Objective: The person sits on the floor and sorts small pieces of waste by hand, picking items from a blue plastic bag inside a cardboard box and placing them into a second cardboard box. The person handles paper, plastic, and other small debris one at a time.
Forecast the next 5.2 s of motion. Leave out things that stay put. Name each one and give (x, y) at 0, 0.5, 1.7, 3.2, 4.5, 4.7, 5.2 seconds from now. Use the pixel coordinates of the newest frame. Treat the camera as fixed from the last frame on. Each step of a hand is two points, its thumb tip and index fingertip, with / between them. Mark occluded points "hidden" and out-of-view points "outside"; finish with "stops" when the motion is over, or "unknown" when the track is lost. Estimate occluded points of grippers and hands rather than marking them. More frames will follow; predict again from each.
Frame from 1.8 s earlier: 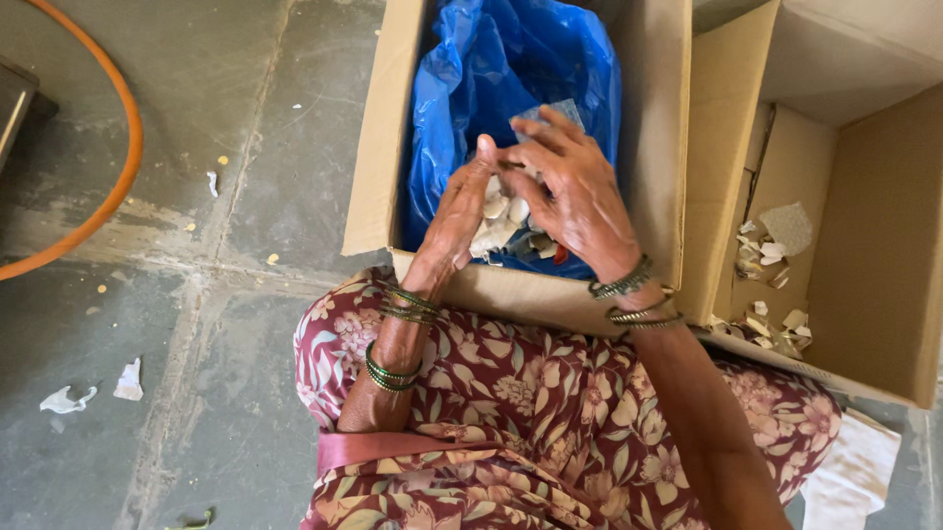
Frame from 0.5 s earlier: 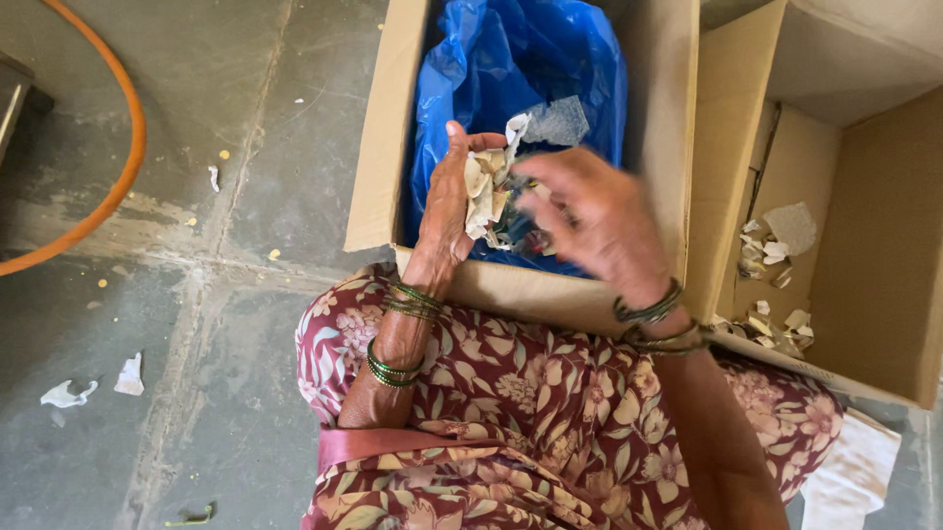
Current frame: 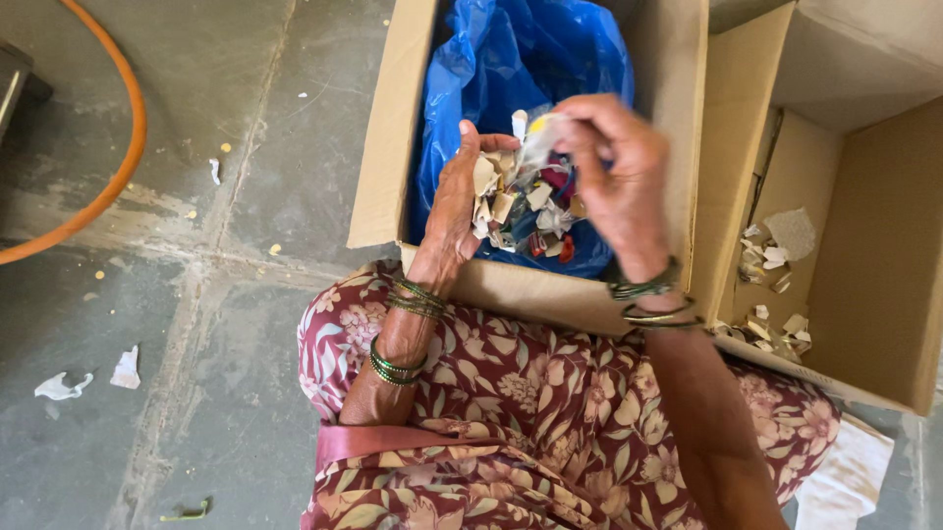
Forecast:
left hand: (462, 124)/(514, 149) (463, 125)/(517, 151) (458, 127)/(513, 145) (440, 129)/(514, 150) (439, 129)/(523, 148) (440, 132)/(518, 144) (442, 124)/(523, 132)
right hand: (567, 125)/(559, 118) (525, 184)/(514, 167) (487, 164)/(487, 164) (644, 138)/(647, 132) (564, 166)/(576, 142) (503, 190)/(503, 160) (606, 131)/(607, 128)

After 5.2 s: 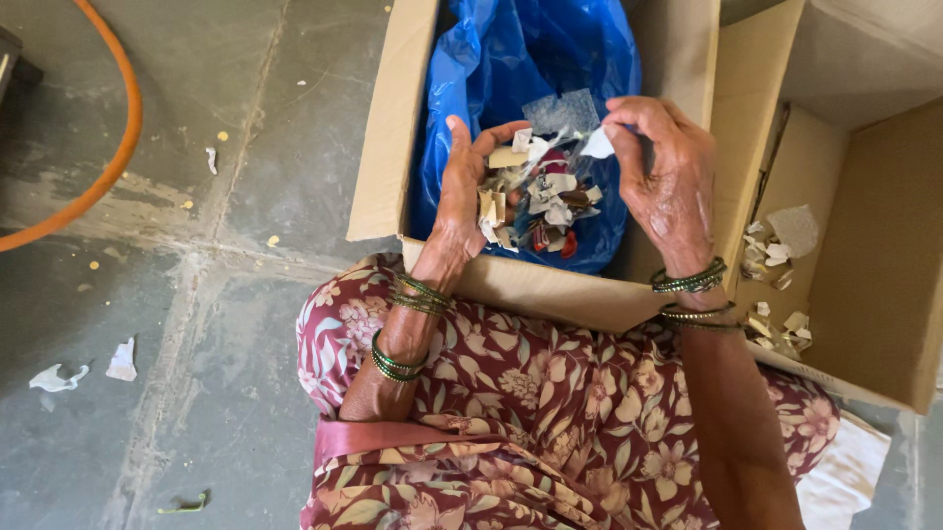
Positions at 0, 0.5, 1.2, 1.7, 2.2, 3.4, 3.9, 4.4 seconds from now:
handful of torn paper and cardboard scraps: (501, 188) (499, 200) (499, 194) (499, 201) (503, 222) (486, 196) (480, 193) (498, 181)
left hand: (446, 117)/(528, 126) (453, 117)/(532, 125) (444, 123)/(510, 119) (450, 120)/(522, 124) (522, 151)/(541, 157) (445, 117)/(488, 138) (432, 120)/(479, 138) (453, 119)/(495, 119)
right hand: (613, 125)/(615, 122) (526, 161)/(532, 139) (610, 143)/(609, 138) (521, 153)/(536, 145) (530, 145)/(535, 130) (586, 163)/(592, 141) (515, 210)/(520, 202) (529, 133)/(517, 120)

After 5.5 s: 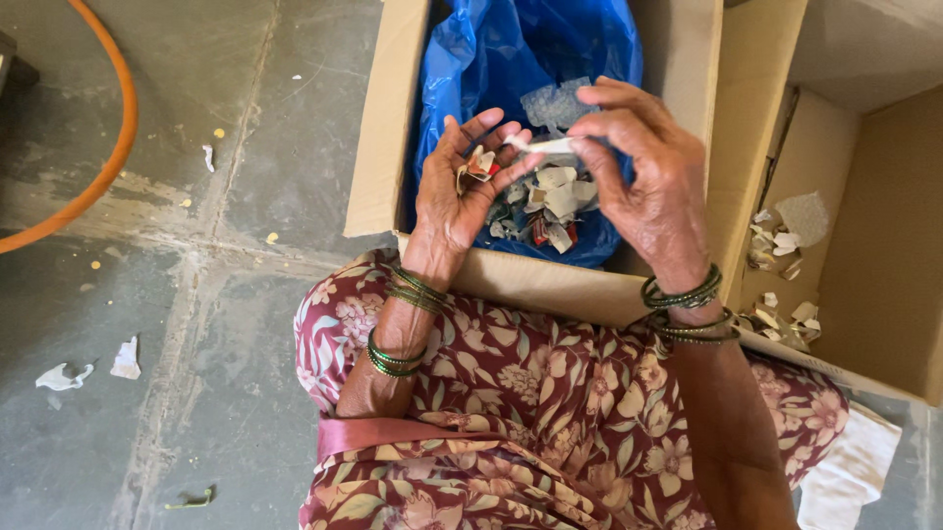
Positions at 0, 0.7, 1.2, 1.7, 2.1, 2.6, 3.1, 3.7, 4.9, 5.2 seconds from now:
handful of torn paper and cardboard scraps: (477, 168) (481, 173) (479, 179) (480, 182) (476, 189) (469, 181) hidden hidden hidden hidden
red and white carton scrap: (483, 169) (490, 174) (484, 179) (485, 182) (485, 189) hidden hidden hidden hidden hidden
left hand: (444, 117)/(496, 117) (444, 115)/(504, 111) (440, 113)/(507, 112) (441, 115)/(507, 110) (435, 115)/(505, 107) (437, 110)/(509, 107) (438, 111)/(513, 102) (561, 206)/(602, 178) (589, 216)/(578, 191) (591, 213)/(580, 189)
right hand: (569, 138)/(574, 134) (529, 166)/(499, 141) (597, 137)/(598, 130) (507, 163)/(513, 159) (493, 184)/(493, 167) (546, 159)/(542, 131) (550, 165)/(551, 146) (798, 202)/(807, 191) (808, 258)/(811, 214) (762, 235)/(770, 198)

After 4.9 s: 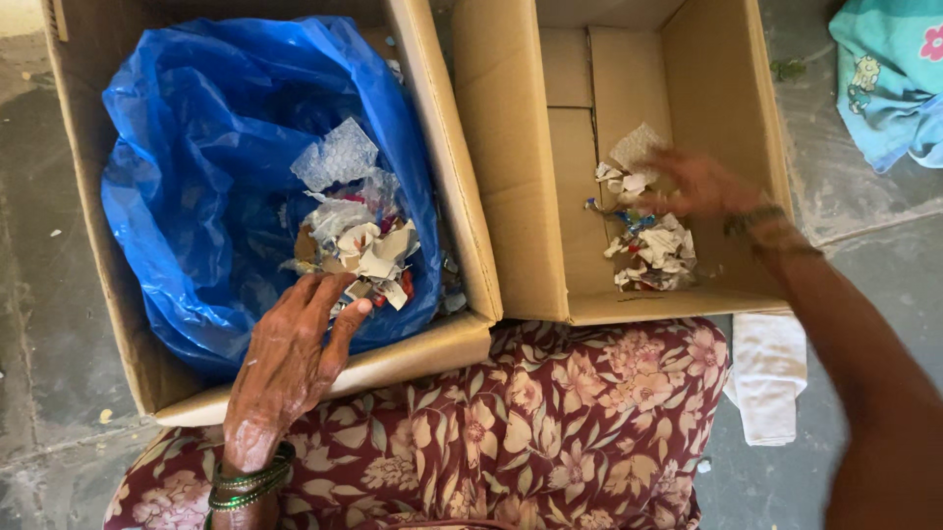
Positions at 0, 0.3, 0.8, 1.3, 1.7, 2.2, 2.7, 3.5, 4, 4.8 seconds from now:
bunch of mixed paper and colourful wrapper scraps: (645, 228) (645, 228) (639, 247) (661, 248) (698, 218) (408, 312) (115, 443) (117, 452) (144, 373) (171, 387)
blue and white wrapper scrap: (639, 224) (639, 224) (664, 207) (691, 188) (715, 172) (531, 137) (284, 293) hidden hidden hidden
left hand: (361, 307)/(346, 277) (361, 304)/(347, 276) (359, 305)/(344, 278) (351, 308)/(342, 270) (348, 314)/(329, 260) (170, 304)/(228, 208) (216, 273)/(246, 233) (222, 242)/(249, 250) (188, 243)/(225, 240) (238, 249)/(261, 263)
right hand: (641, 211)/(632, 164) (601, 195)/(599, 151) (634, 278)/(621, 232) (676, 214)/(663, 192) (706, 191)/(713, 168) (518, 192)/(516, 134) (307, 300)/(229, 267) (298, 320)/(207, 269) (305, 272)/(222, 271) (267, 297)/(261, 266)

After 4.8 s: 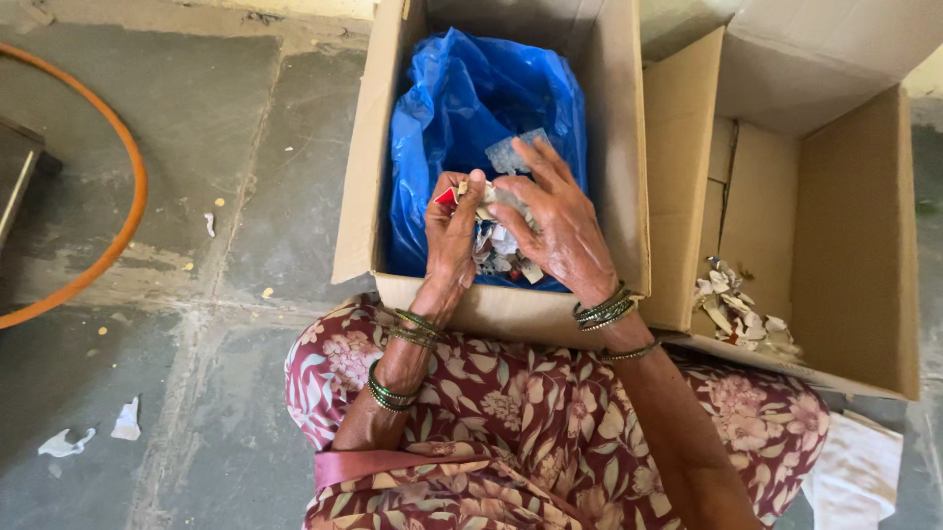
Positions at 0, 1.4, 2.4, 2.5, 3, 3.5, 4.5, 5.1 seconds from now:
bunch of mixed paper and colourful wrapper scraps: (483, 203) (488, 214) (489, 220) (489, 222) (489, 218) (469, 217) (480, 215) (480, 209)
left hand: (475, 176)/(479, 193) (476, 176)/(484, 193) (493, 190)/(487, 193) (497, 192)/(489, 195) (495, 190)/(491, 191) (496, 203)/(495, 201) (467, 179)/(474, 187) (460, 174)/(469, 190)
right hand: (497, 204)/(503, 182) (557, 151)/(558, 143) (561, 184)/(561, 166) (534, 191)/(533, 164) (556, 144)/(554, 144) (470, 193)/(479, 187) (500, 200)/(508, 198) (543, 181)/(548, 172)

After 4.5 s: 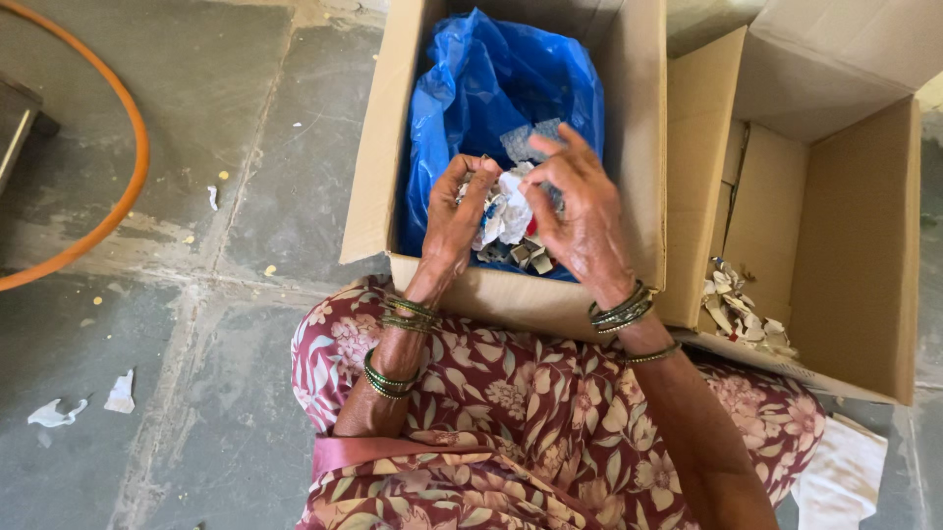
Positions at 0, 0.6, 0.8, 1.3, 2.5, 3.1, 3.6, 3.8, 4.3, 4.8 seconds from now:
blue and white wrapper scrap: hidden hidden hidden hidden hidden (487, 181) (518, 151) (571, 137) hidden hidden
left hand: (491, 165)/(496, 174) (484, 159)/(491, 177) (484, 157)/(495, 177) (496, 161)/(501, 171) (520, 213)/(522, 178) (481, 159)/(502, 167) (469, 151)/(502, 164) (456, 150)/(498, 163) (486, 160)/(497, 167) (477, 158)/(497, 167)
right hand: (524, 189)/(533, 187) (571, 171)/(576, 162) (507, 208)/(516, 188) (522, 183)/(526, 169) (507, 175)/(510, 163) (571, 150)/(569, 155) (542, 157)/(548, 163) (595, 147)/(600, 154) (495, 245)/(489, 226) (623, 158)/(624, 162)

